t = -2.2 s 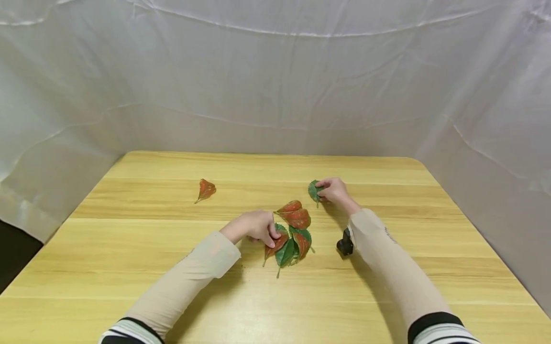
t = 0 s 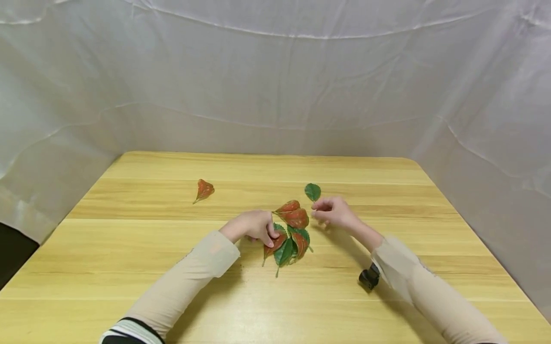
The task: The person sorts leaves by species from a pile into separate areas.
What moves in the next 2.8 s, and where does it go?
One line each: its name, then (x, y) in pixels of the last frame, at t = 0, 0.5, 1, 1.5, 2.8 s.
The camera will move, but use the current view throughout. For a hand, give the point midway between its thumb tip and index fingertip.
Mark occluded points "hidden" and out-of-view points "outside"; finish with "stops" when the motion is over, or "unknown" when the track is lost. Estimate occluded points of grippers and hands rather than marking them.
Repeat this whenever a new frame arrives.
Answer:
left hand: (277, 244) (277, 244) (278, 243) (278, 240) (289, 201)
right hand: (314, 213) (305, 228) (301, 236) (300, 239) (300, 240)

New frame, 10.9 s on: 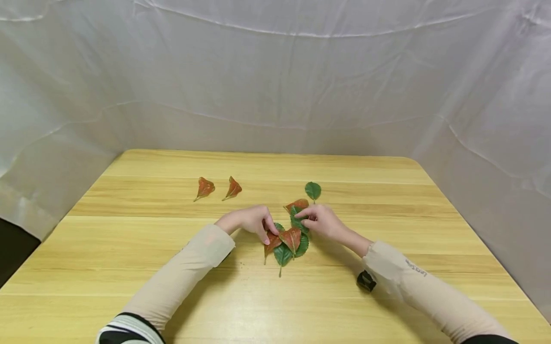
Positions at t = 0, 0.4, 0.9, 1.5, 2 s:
green leaf: (298, 219) (305, 219) (323, 212) (333, 191) (336, 186)
right hand: (300, 219) (309, 220) (324, 215) (337, 192) (340, 187)

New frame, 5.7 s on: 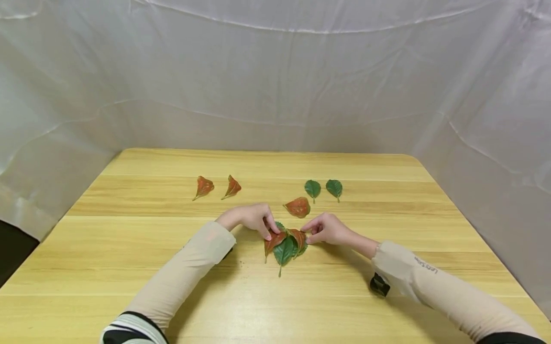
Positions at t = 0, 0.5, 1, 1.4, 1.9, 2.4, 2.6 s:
red leaf: (299, 237) (299, 237) (299, 237) (303, 235) (305, 220) (293, 202) (283, 193)
left hand: (277, 236) (286, 223) (296, 224) (299, 225) (301, 216) (290, 200) (283, 191)

